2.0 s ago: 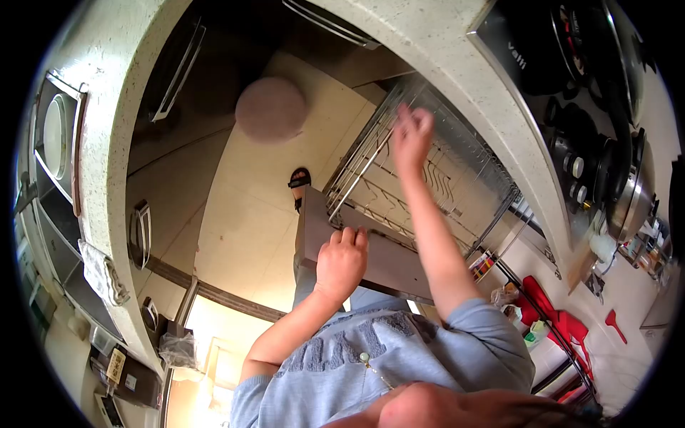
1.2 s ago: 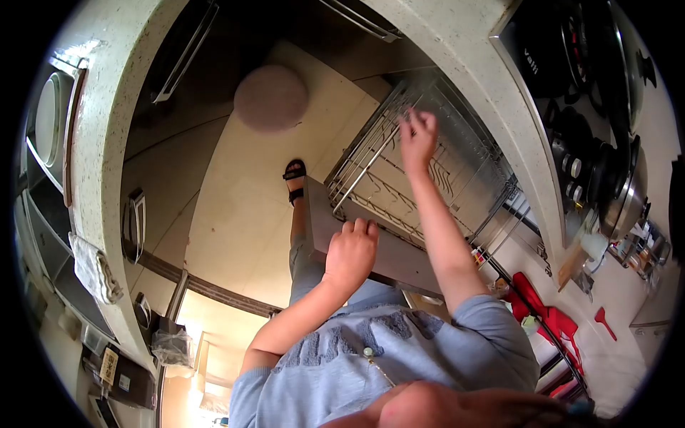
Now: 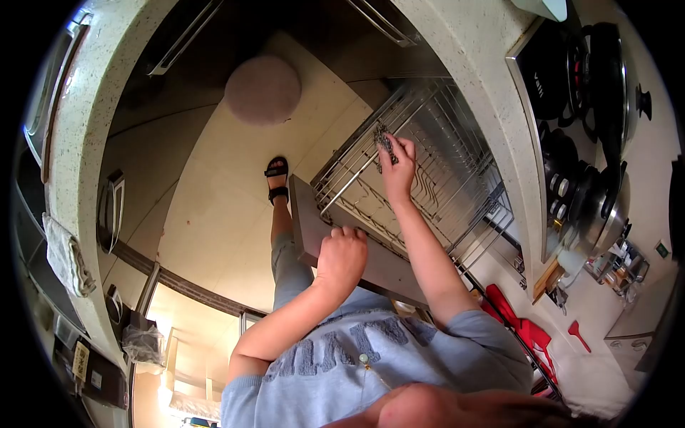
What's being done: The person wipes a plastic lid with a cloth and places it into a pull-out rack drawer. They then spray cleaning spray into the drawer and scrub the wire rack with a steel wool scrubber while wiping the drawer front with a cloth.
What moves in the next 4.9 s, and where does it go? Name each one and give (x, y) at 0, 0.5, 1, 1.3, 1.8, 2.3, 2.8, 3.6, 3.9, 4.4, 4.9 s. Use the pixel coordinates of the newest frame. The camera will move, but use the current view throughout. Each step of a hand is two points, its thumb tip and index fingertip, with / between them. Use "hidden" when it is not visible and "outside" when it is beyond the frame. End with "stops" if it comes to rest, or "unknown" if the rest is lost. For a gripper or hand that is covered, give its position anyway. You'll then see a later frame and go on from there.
steel wool scrubber: (385, 143) (426, 98) (405, 130) (375, 152) (352, 181) (402, 125) (358, 173) (358, 171) (356, 175) (356, 176) (353, 198)
round pink stool: (262, 91) (262, 91) (262, 91) (262, 91) (262, 91) (262, 91) (262, 91) (263, 128) (270, 178) (267, 214) (269, 214)
left hand: (354, 246)/(352, 242) (353, 247)/(351, 244) (359, 246)/(357, 240) (358, 245)/(354, 242) (357, 249)/(354, 245) (364, 248)/(360, 245) (232, 155)/(228, 148) (259, 120)/(257, 92) (259, 177)/(255, 151) (263, 188)/(257, 182) (222, 234)/(229, 219)
right hand: (387, 137)/(394, 129) (418, 103)/(423, 104) (389, 139)/(392, 135) (372, 157)/(376, 150) (353, 187)/(353, 173) (398, 131)/(402, 120) (355, 181)/(359, 167) (355, 183)/(356, 165) (354, 185)/(356, 168) (354, 185)/(358, 171) (352, 206)/(352, 189)

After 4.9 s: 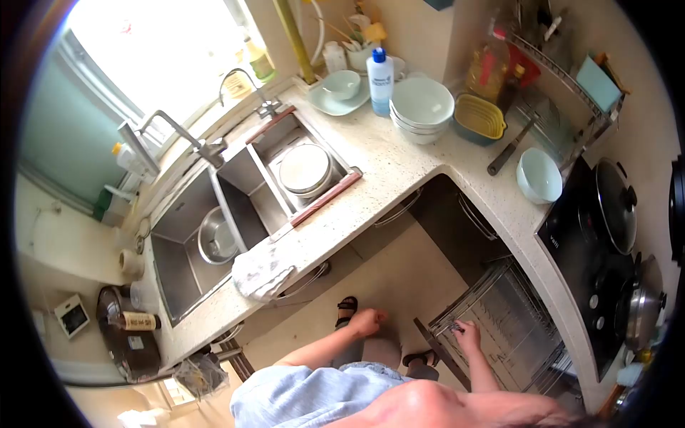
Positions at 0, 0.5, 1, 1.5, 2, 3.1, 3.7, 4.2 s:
steel wool scrubber: (456, 326) (454, 320) (453, 322) hidden hidden (458, 342) (451, 338) (460, 335)
cleaning spray bottle: (259, 61) (259, 61) (259, 61) (259, 61) (259, 60) (401, 270) (410, 273) (421, 279)
left hand: (376, 324)/(384, 318) (376, 325)/(383, 318) (354, 249)/(357, 240) (243, 37)/(235, 36) (251, 33)/(243, 41) (383, 247)/(378, 241) (410, 274)/(413, 264) (414, 281)/(420, 277)
right hand: (455, 331)/(456, 321) (459, 321)/(461, 312) (452, 325)/(455, 317) (465, 339)/(472, 338) (475, 336)/(479, 340) (457, 346)/(462, 338) (451, 347)/(456, 337) (457, 342)/(463, 333)

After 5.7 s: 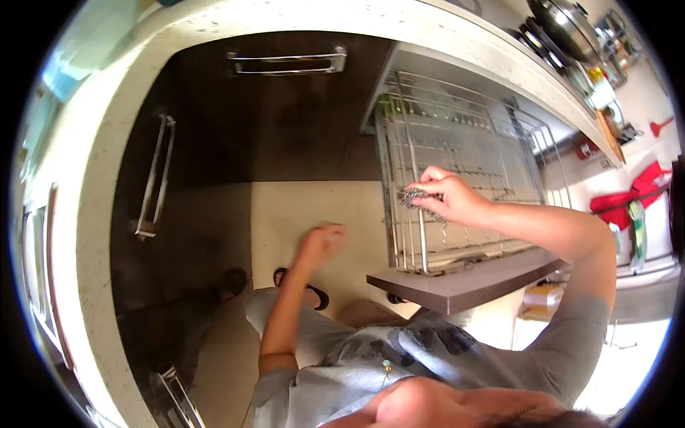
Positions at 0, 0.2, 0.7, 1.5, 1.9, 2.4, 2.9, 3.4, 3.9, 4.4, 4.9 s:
steel wool scrubber: (417, 199) (418, 183) (423, 190) (414, 154) (415, 171) (415, 184) (418, 205) (416, 182) (413, 177) (413, 69) (442, 83)
left hand: (342, 246)/(340, 234) (415, 317)/(421, 278) (423, 301)/(410, 288) (404, 296)/(416, 275) (405, 299)/(418, 279) (406, 297)/(420, 278) (405, 299)/(420, 279) stops
right hand: (415, 195)/(409, 180) (419, 188)/(411, 169) (422, 198)/(416, 190) (406, 171)/(400, 155) (407, 164)/(401, 147) (410, 195)/(401, 181) (411, 212)/(402, 196) (407, 188)/(400, 172) (406, 174)/(401, 156) (404, 68)/(409, 63) (443, 79)/(448, 81)

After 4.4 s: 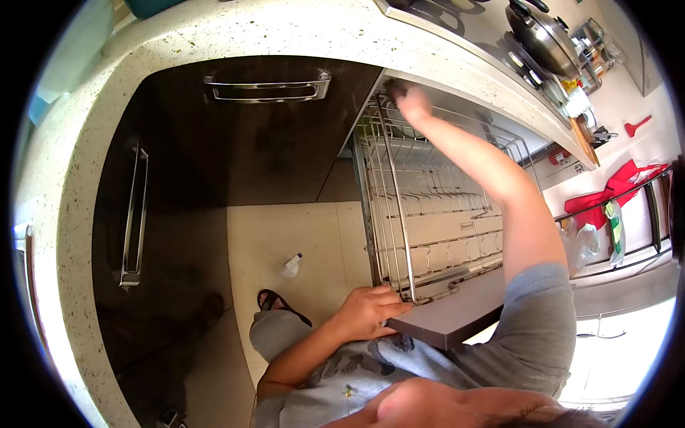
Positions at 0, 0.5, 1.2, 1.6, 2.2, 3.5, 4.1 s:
steel wool scrubber: (396, 92) (423, 104) (439, 111) (427, 111) (439, 122) (414, 117) (431, 122)
right hand: (387, 90)/(392, 85) (424, 101)/(428, 102) (436, 103)/(438, 109) (424, 101)/(428, 107) (434, 120)/(439, 118) (419, 121)/(423, 121) (430, 118)/(430, 122)

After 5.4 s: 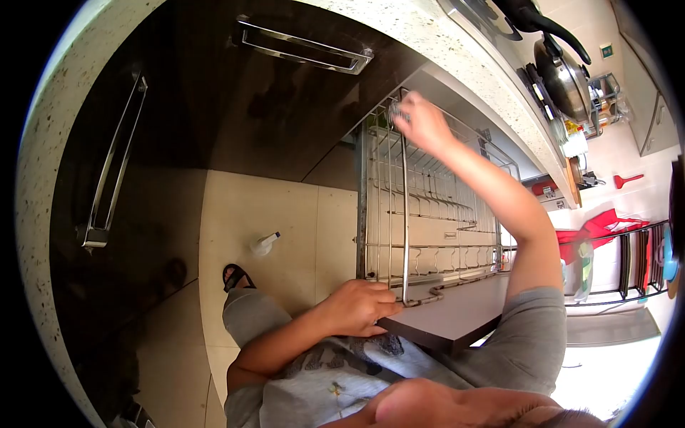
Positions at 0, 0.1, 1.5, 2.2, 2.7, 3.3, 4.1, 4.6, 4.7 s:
steel wool scrubber: (397, 112) (400, 141) (454, 222) (385, 125) (392, 146) (401, 117) (388, 200) (389, 141) (389, 130)
small white cloth: hidden hidden (470, 273) (495, 303) stops
left hand: (380, 329)/(399, 309) (380, 329)/(398, 309) (430, 197)/(435, 183) (388, 136)/(375, 109) (395, 156)/(396, 137) (390, 132)/(391, 113) (389, 208)/(390, 191) (387, 160)/(383, 141) (386, 151)/(381, 133)
right hand: (398, 124)/(401, 118) (397, 145)/(400, 138) (486, 263)/(473, 250) (503, 297)/(495, 291) (501, 301)/(496, 295) (500, 301)/(497, 293) (501, 304)/(501, 297) stops

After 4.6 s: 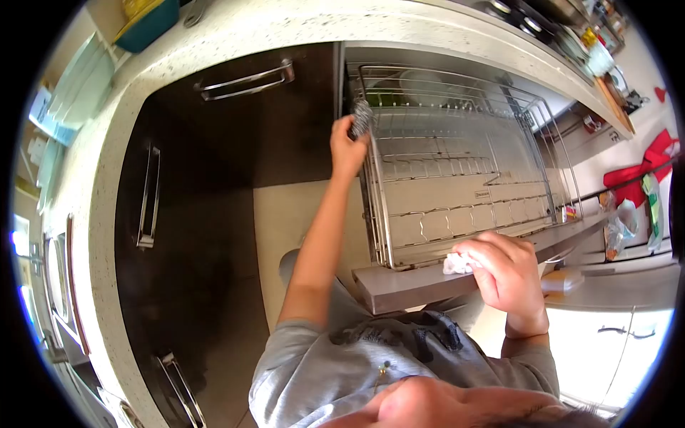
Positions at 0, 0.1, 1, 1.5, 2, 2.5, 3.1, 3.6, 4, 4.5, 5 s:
steel wool scrubber: (361, 119) (360, 109) (366, 177) (348, 188) (372, 217) (372, 232) (374, 235) (365, 180) (342, 125) (358, 155) (342, 121)
left hand: (365, 136)/(356, 121) (363, 128)/(354, 115) (376, 190)/(367, 175) (356, 192)/(345, 182) (381, 222)/(372, 205) (381, 230)/(373, 210) (389, 248)/(380, 223) (377, 187)/(365, 173) (348, 134)/(335, 121) (369, 158)/(360, 147) (350, 123)/(345, 122)
right hand: (469, 258)/(465, 248) (469, 259)/(466, 248) (469, 260)/(469, 249) (473, 259)/(467, 248) (473, 257)/(467, 247) (473, 256)/(466, 247) (475, 255)/(468, 244) (478, 262)/(471, 249) (482, 270)/(474, 250) stops

